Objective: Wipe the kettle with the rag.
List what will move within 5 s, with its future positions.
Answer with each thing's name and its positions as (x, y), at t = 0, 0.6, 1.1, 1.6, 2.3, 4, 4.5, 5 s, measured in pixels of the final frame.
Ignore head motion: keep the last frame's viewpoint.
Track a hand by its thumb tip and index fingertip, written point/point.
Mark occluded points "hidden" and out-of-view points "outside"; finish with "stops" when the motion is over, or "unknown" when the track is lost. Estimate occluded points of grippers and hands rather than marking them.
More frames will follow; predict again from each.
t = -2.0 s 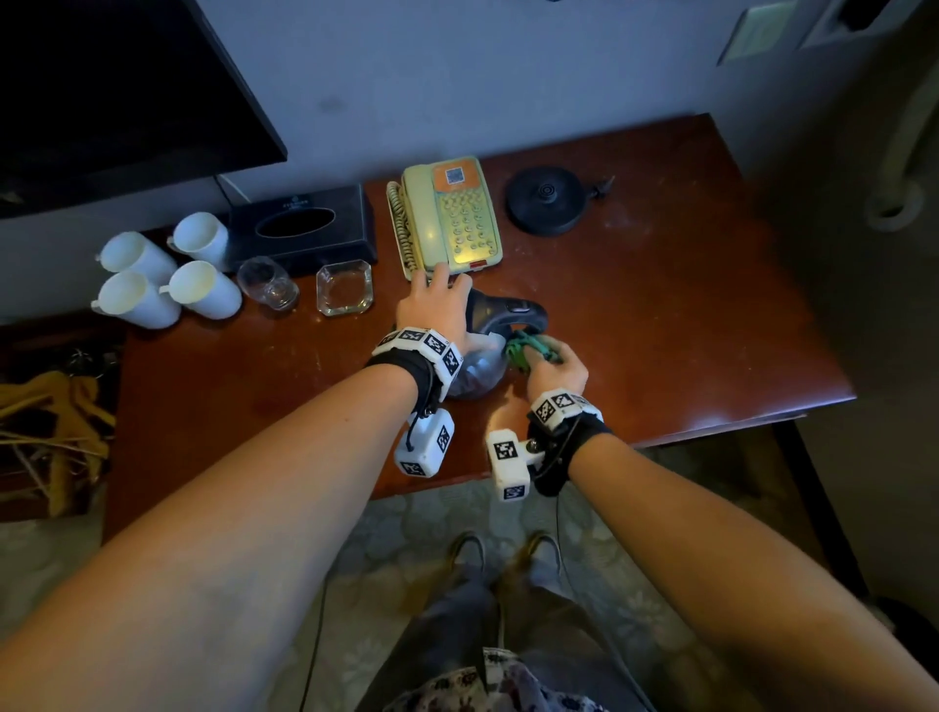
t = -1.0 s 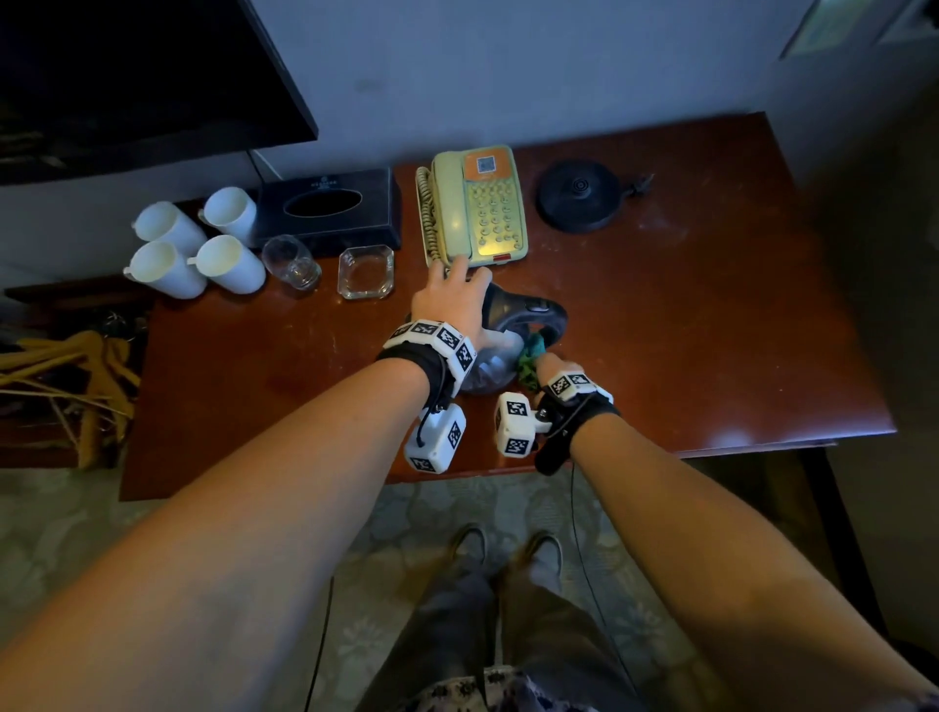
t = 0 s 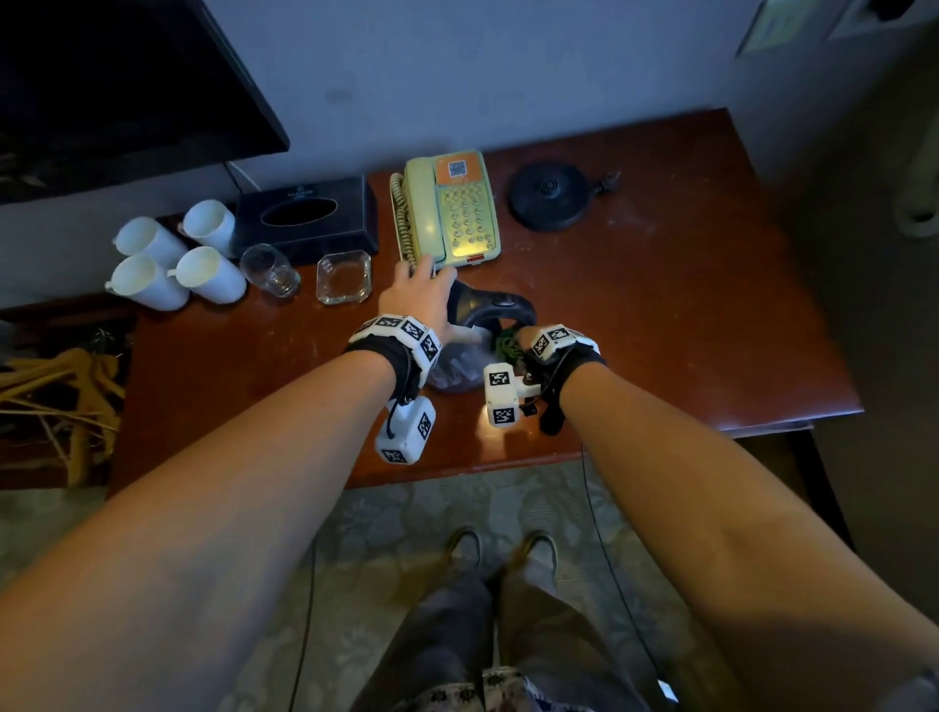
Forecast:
green rag: (509, 345) (500, 347) (510, 344) (508, 343) (511, 361) (516, 363) (522, 344) (512, 333)
left hand: (482, 339)/(448, 279) (480, 341)/(446, 281) (476, 339)/(446, 278) (478, 338)/(447, 279) (481, 336)/(448, 277) (480, 334)/(442, 276) (481, 331)/(441, 274) (451, 355)/(444, 271)
right hand: (515, 333)/(519, 338) (504, 337)/(509, 347) (515, 335)/(509, 342) (515, 329)/(516, 349) (518, 358)/(521, 354) (526, 346)/(522, 342) (509, 346)/(527, 338) (509, 322)/(523, 308)

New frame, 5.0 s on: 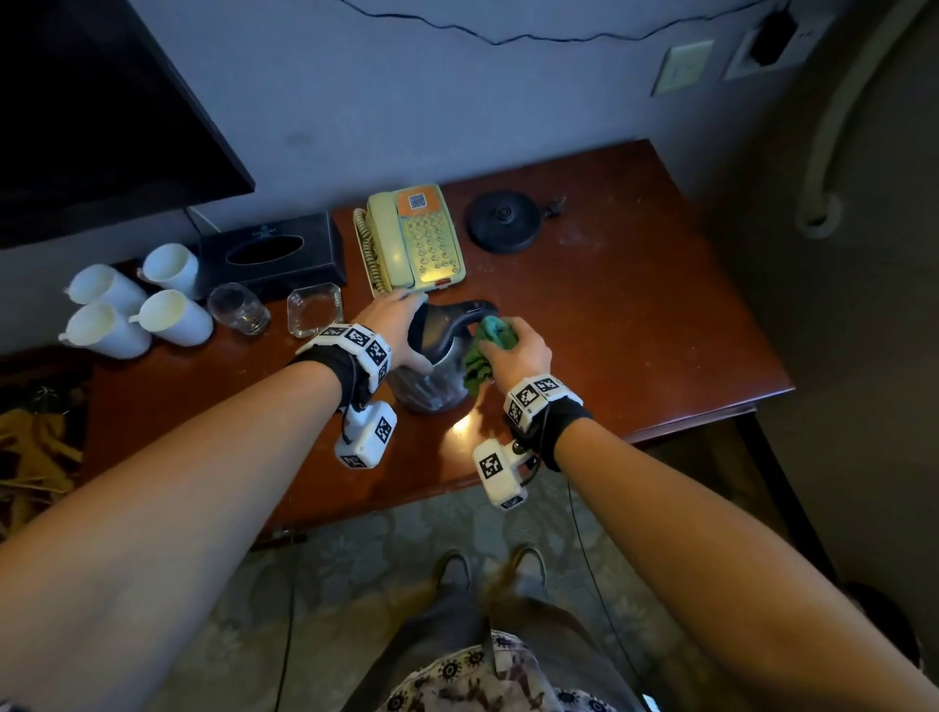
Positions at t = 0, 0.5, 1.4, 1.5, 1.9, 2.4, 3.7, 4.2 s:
green rag: (487, 346) (476, 364) (486, 358) (484, 345) (486, 369) (484, 350) (484, 366) (486, 354)
right hand: (484, 336)/(495, 323) (478, 359)/(476, 360) (492, 357)/(489, 342) (490, 351)/(490, 334) (486, 339)/(495, 359) (488, 338)/(493, 346) (486, 363)/(483, 364) (490, 356)/(480, 341)

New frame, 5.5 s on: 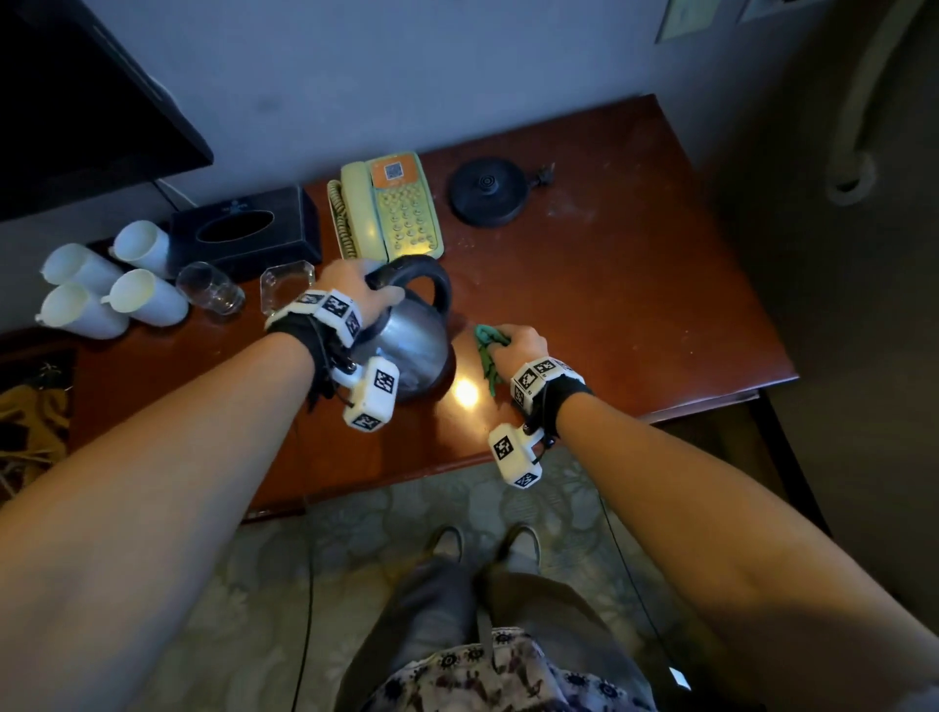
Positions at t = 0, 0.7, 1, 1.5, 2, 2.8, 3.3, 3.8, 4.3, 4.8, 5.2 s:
steel kettle with black handle: (399, 335) (372, 321) (377, 330) (382, 340) (396, 338) (395, 341) (396, 338) (395, 338) (395, 339) (401, 357) (395, 349)
green rag: (489, 349) (415, 298) (426, 321) (415, 312) (440, 338) (448, 367) (423, 318) (423, 324) (437, 382) (467, 352) (431, 336)
left hand: (402, 291)/(390, 285) (370, 268)/(360, 275) (381, 276)/(369, 269) (387, 294)/(376, 270) (411, 320)/(387, 284) (404, 342)/(391, 277) (404, 343)/(389, 278) (402, 343)/(388, 276) (403, 343)/(388, 276) (408, 347)/(401, 285) (403, 354)/(403, 287)
right hand: (499, 345)/(487, 332) (418, 302)/(412, 291) (425, 317)/(425, 305) (424, 314)/(419, 305) (446, 328)/(439, 316) (452, 356)/(452, 359) (426, 314)/(421, 298) (431, 313)/(424, 303) (447, 364)/(451, 378) (475, 339)/(479, 320) (442, 321)/(441, 308)

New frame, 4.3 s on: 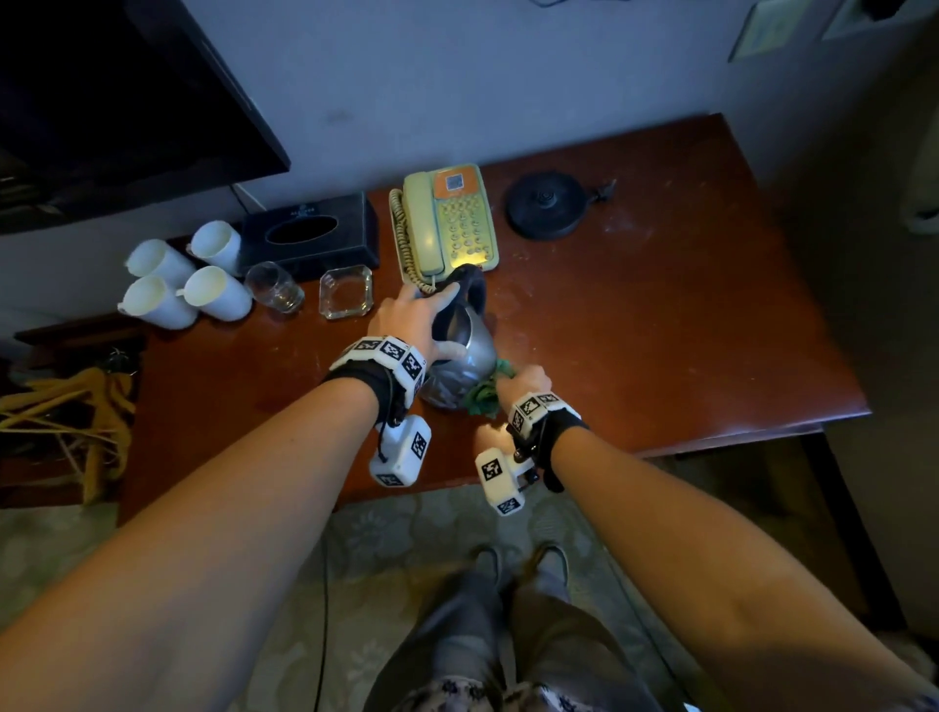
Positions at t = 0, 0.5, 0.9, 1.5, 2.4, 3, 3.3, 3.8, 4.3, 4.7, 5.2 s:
steel kettle with black handle: (455, 345) (460, 363) (454, 355) (450, 353) (459, 354) (457, 352) (458, 363) stops
green rag: (489, 391) (525, 363) (490, 344) (493, 363) (495, 391) (494, 340) (525, 348) (500, 348) (501, 377) (496, 336) (485, 407)
left hand: (463, 349)/(452, 283) (469, 354)/(465, 292) (463, 360)/(466, 294) (457, 358)/(461, 294) (457, 356)/(460, 295) (457, 359)/(458, 297) (470, 352)/(446, 304) (454, 373)/(466, 303) (455, 369)/(462, 300) (459, 369)/(463, 299) (460, 362)/(461, 298)
right hand: (500, 373)/(503, 387) (535, 350)/(539, 332) (504, 330)/(502, 317) (505, 350)/(507, 339) (507, 379)/(500, 374) (492, 333)/(491, 317) (532, 340)/(532, 319) (507, 343)/(508, 333) (509, 372)/(508, 372) (499, 330)/(490, 318) (498, 401)/(493, 402)

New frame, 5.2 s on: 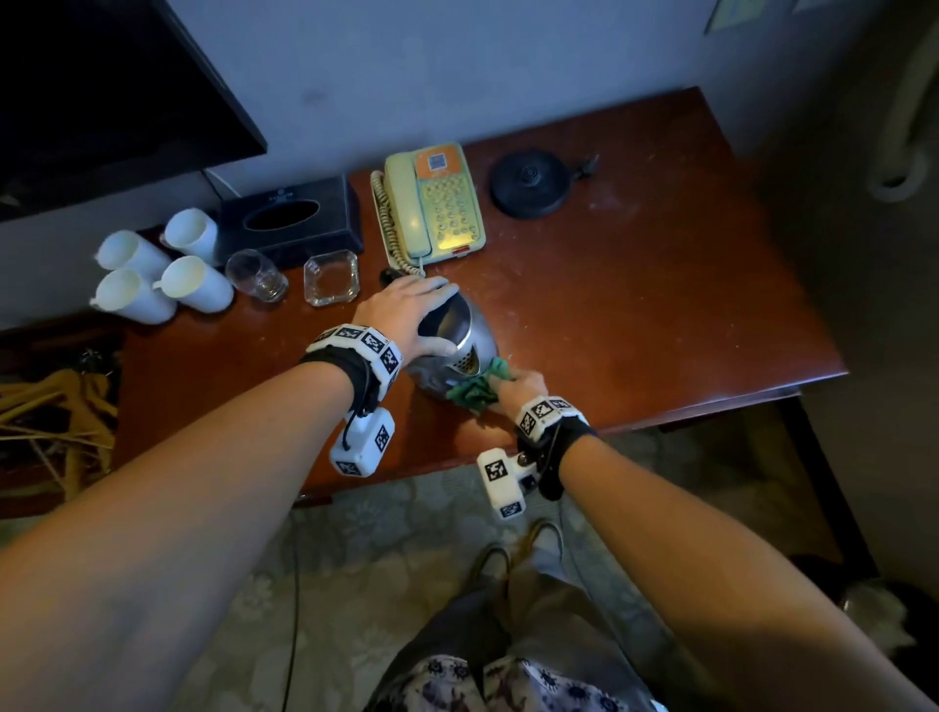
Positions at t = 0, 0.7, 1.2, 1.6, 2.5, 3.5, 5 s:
steel kettle with black handle: (449, 341) (445, 341) (433, 342) (434, 345) (434, 333) stops
green rag: (480, 388) (496, 360) (484, 347) (481, 347) (459, 343) (493, 341) (471, 338)
left hand: (455, 342)/(453, 278) (453, 334)/(444, 275) (453, 324)/(421, 276) (443, 352)/(432, 277) (450, 330)/(414, 274) (427, 349)/(412, 280) (439, 341)/(416, 280)
right hand: (492, 380)/(487, 382) (500, 356)/(496, 338) (490, 347)/(495, 328) (491, 345)/(492, 325) (471, 336)/(471, 326) (506, 335)/(506, 313) (481, 330)/(480, 317)

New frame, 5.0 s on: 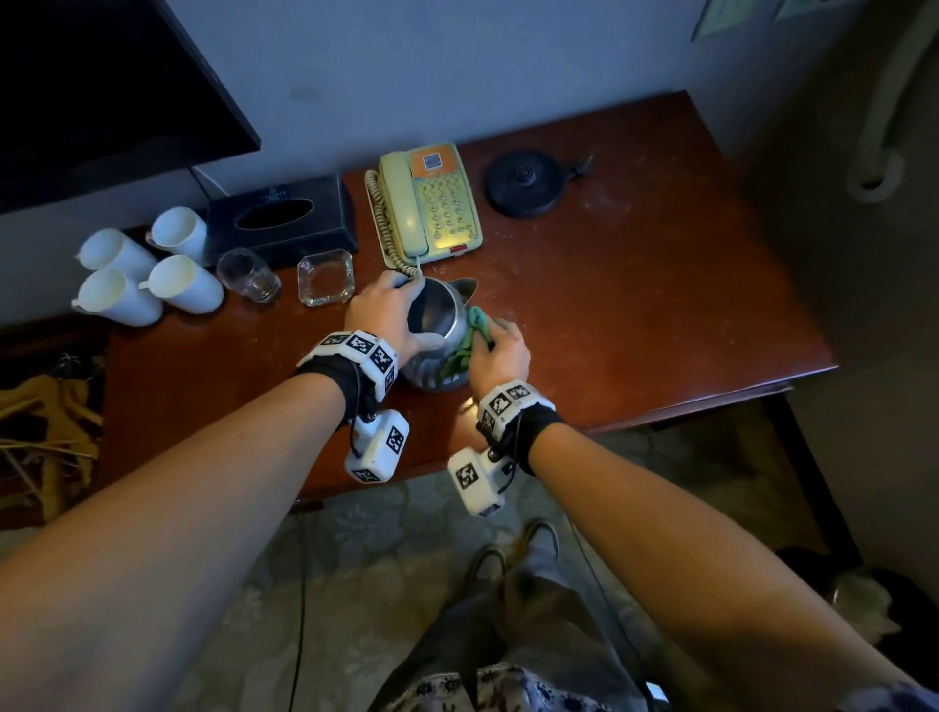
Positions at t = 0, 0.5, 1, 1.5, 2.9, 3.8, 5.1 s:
green rag: (471, 336) (468, 366) (487, 329) (485, 358) (512, 367) (483, 334) (478, 359)
left hand: (441, 339)/(416, 278) (445, 335)/(407, 285) (443, 335)/(432, 278) (445, 333)/(432, 275) (460, 326)/(429, 282) (453, 333)/(435, 281) (453, 331)/(433, 282)
right hand: (482, 328)/(480, 315) (475, 354)/(482, 359) (495, 323)/(488, 297) (488, 361)/(486, 359) (526, 360)/(523, 338) (495, 329)/(487, 310) (479, 359)/(485, 345)

